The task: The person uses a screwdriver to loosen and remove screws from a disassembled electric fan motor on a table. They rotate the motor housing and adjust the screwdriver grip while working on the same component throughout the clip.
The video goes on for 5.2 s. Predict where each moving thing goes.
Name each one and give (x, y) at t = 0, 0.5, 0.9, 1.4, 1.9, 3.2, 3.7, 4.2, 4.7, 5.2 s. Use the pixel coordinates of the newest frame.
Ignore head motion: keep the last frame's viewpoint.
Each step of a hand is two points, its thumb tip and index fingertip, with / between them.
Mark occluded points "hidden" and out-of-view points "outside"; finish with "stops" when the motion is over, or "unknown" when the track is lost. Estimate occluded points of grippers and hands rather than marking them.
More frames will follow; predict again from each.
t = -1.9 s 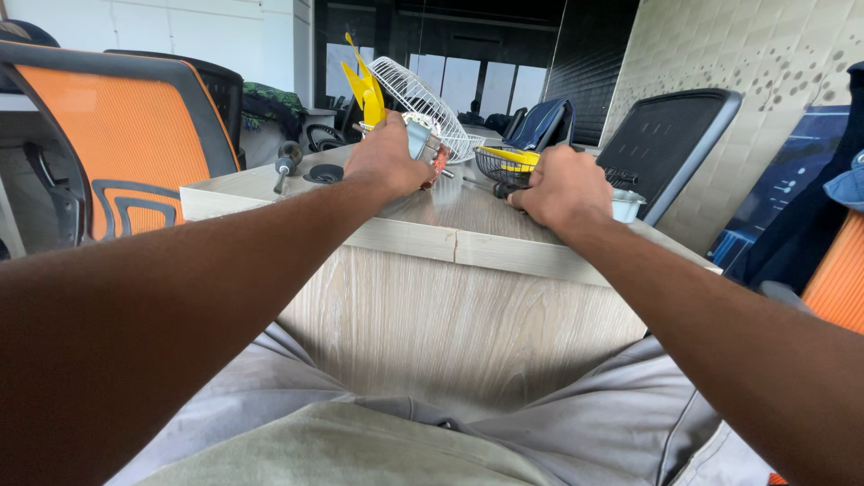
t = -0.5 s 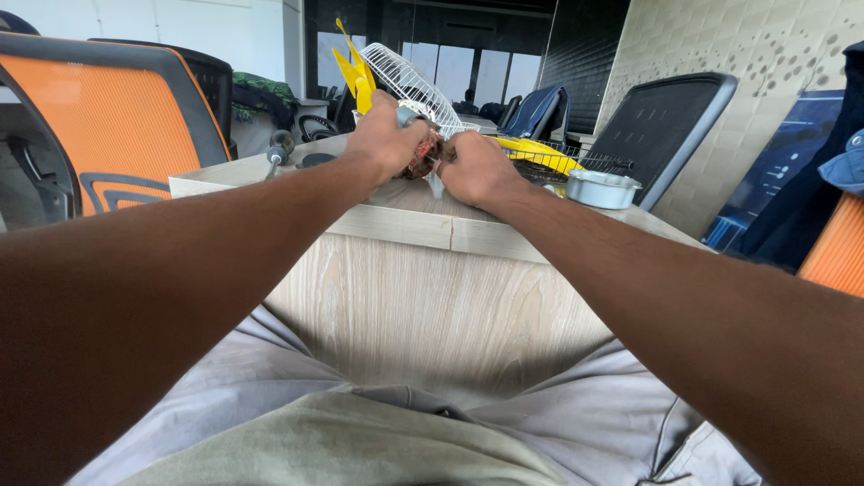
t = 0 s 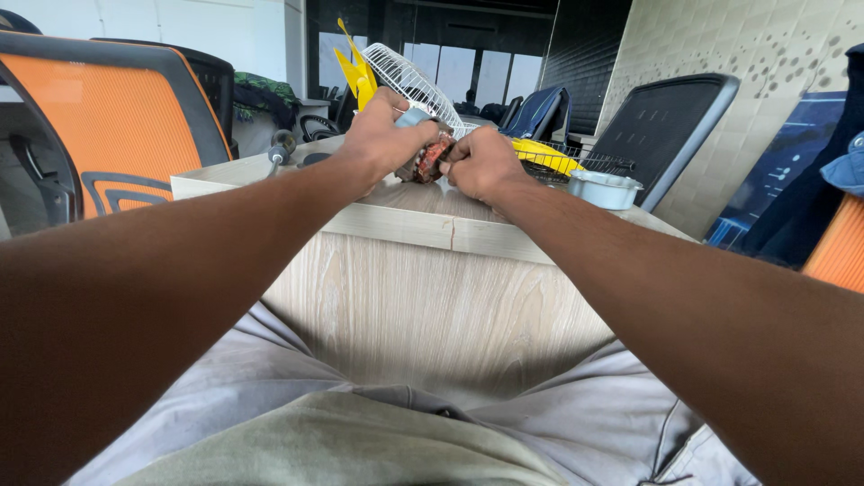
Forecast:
motor stator with copper windings and rotor: (431, 158) (426, 160) (409, 154) (390, 156) (387, 155) (338, 145) (348, 149) (348, 147) (349, 138) (369, 138)
blue-grey motor end cover: (413, 127) (399, 140) (376, 149) (348, 143) (344, 133) (270, 106) (287, 117) (251, 90) (230, 113) (269, 168)
left hand: (439, 129)/(407, 103) (409, 109)/(342, 96) (400, 111)/(370, 129) (383, 90)/(378, 123) (379, 86)/(342, 125) (280, 26)/(317, 89) (287, 36)/(287, 102) (248, 44)/(233, 101) (265, 80)/(178, 85) (322, 149)/(264, 119)
right hand: (441, 171)/(446, 169) (427, 133)/(465, 128) (384, 157)/(439, 122) (378, 150)/(413, 124) (354, 169)/(389, 150) (319, 163)/(349, 147) (324, 166)/(351, 150) (323, 164)/(347, 150) (315, 150)/(356, 142) (338, 147)/(376, 142)

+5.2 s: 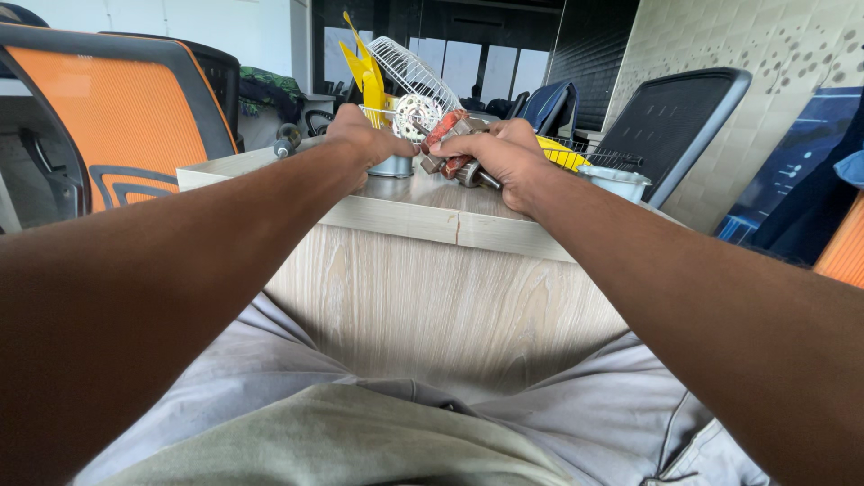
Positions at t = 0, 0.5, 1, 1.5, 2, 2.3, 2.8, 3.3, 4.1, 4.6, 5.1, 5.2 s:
blue-grey motor end cover: (391, 163) (406, 163) (419, 156) stops
flat black disc: hidden hidden hidden hidden hidden hidden hidden hidden hidden (354, 153) (371, 170) (377, 170)
left hand: (415, 151)/(373, 131) (397, 139)/(361, 111) (397, 130)/(381, 120) (379, 158)/(360, 145) (356, 167)/(362, 160) (379, 164)/(354, 172) (362, 165)/(343, 158) (364, 163)/(343, 151) (372, 166)/(335, 149) (356, 143)/(357, 129) (383, 137)/(375, 150) (394, 157)/(366, 157)

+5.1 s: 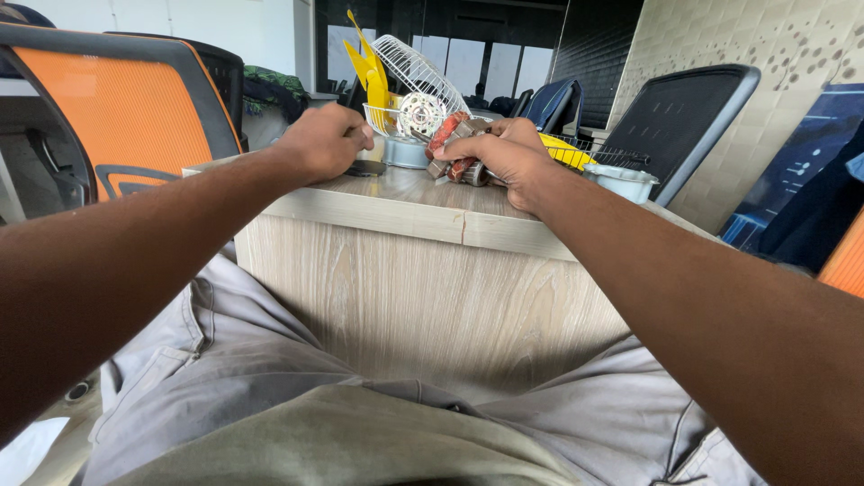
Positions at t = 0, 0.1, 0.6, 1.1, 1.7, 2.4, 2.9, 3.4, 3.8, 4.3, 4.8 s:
flat black disc: (365, 167) (370, 167) (350, 153) (365, 157) (348, 135) (345, 161) (348, 159) (348, 156) (351, 158) (353, 159) hidden
left hand: (377, 133)/(370, 146) (388, 154)/(360, 153) (355, 119)/(348, 126) (369, 133)/(374, 127) (339, 128)/(336, 119) (332, 164)/(330, 161) (341, 166)/(323, 158) (352, 161)/(328, 145) (350, 162)/(334, 150) (348, 164)/(359, 152) (355, 161)/(359, 160)

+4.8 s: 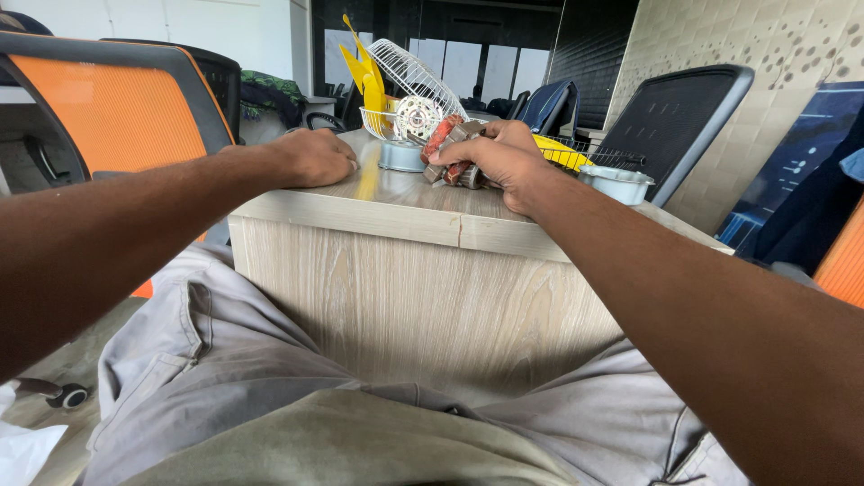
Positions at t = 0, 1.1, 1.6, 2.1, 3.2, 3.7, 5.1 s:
motor stator with copper windings and rotor: (454, 150) (461, 158) (465, 156) (472, 152) (467, 127) stops
red and black screwdriver: hidden hidden hidden hidden (535, 185) (522, 182) (383, 106)
right hand: (436, 161)/(459, 145) (442, 168)/(468, 147) (443, 165)/(469, 151) (449, 162)/(481, 164) (538, 135)/(538, 133) (513, 186)/(527, 183) (371, 110)/(375, 101)

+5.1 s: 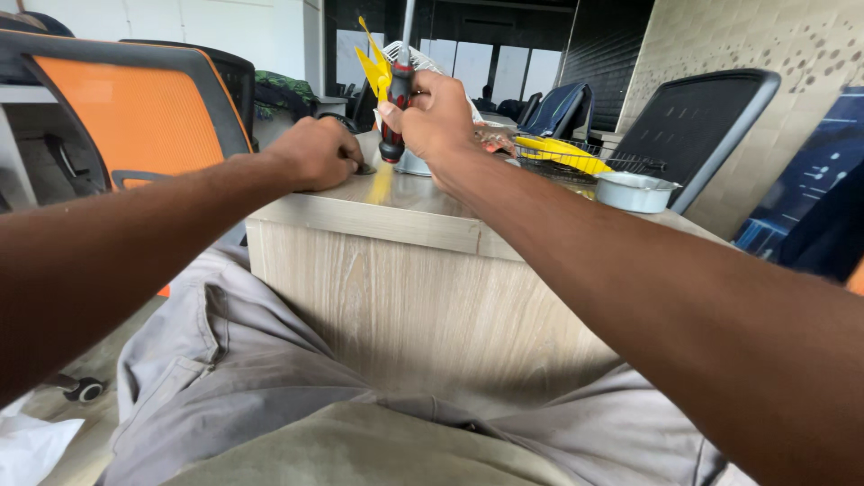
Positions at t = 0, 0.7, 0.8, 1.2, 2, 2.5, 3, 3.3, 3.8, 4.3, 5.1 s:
red and black screwdriver: (397, 103) (345, 76) (347, 75) (362, 80) (369, 62) (363, 76) (342, 63) (346, 46) (351, 77) (416, 78) (384, 78)
left hand: (350, 168)/(359, 165) (344, 145)/(346, 150) (343, 146)/(348, 148) (343, 146)/(350, 148) (329, 145)/(340, 151) (334, 140)/(338, 151) (334, 142)/(344, 151) (332, 144)/(340, 153) (338, 147)/(339, 147) (355, 151)/(340, 150) (348, 152)/(344, 150)
right hand: (383, 107)/(388, 97) (330, 85)/(345, 80) (334, 87)/(352, 90) (346, 92)/(362, 102) (354, 67)/(378, 67) (351, 89)/(371, 90) (328, 76)/(345, 84) (332, 52)/(349, 58) (342, 90)/(357, 94) (405, 87)/(417, 78) (366, 90)/(386, 93)

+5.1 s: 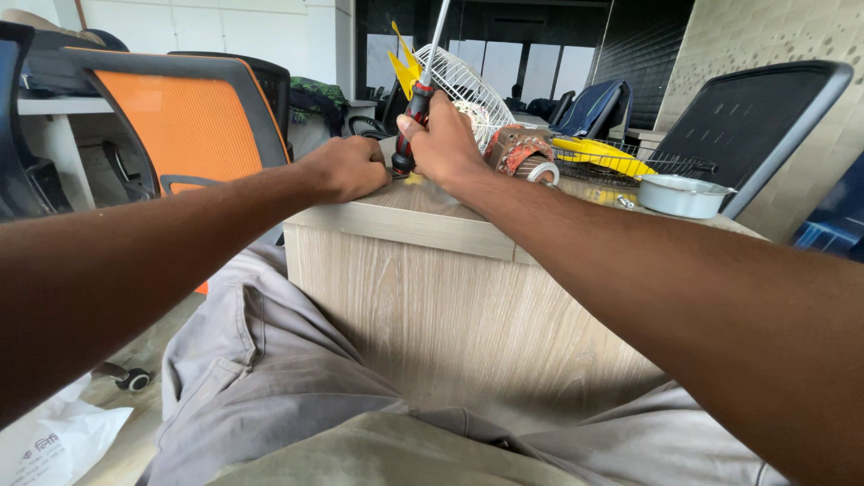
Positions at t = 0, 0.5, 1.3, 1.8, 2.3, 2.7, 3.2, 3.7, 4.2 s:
red and black screwdriver: (417, 108) (399, 102) (437, 106) (445, 108) (445, 113) (445, 112) (446, 112) (393, 105) (388, 103)
left hand: (382, 178)/(378, 174) (368, 169)/(377, 164) (377, 176)/(385, 177) (405, 180)/(411, 183) (408, 186)/(385, 189) (408, 189)/(401, 187) (380, 180)/(361, 186) (374, 195)/(358, 197) (354, 184)/(360, 175)
right hand: (400, 119)/(419, 120) (384, 108)/(408, 109) (420, 117)/(441, 112) (428, 119)/(447, 119) (430, 122)/(446, 121) (427, 122)/(445, 124) (429, 120)/(447, 122) (377, 117)/(397, 115) (374, 115)/(397, 119)

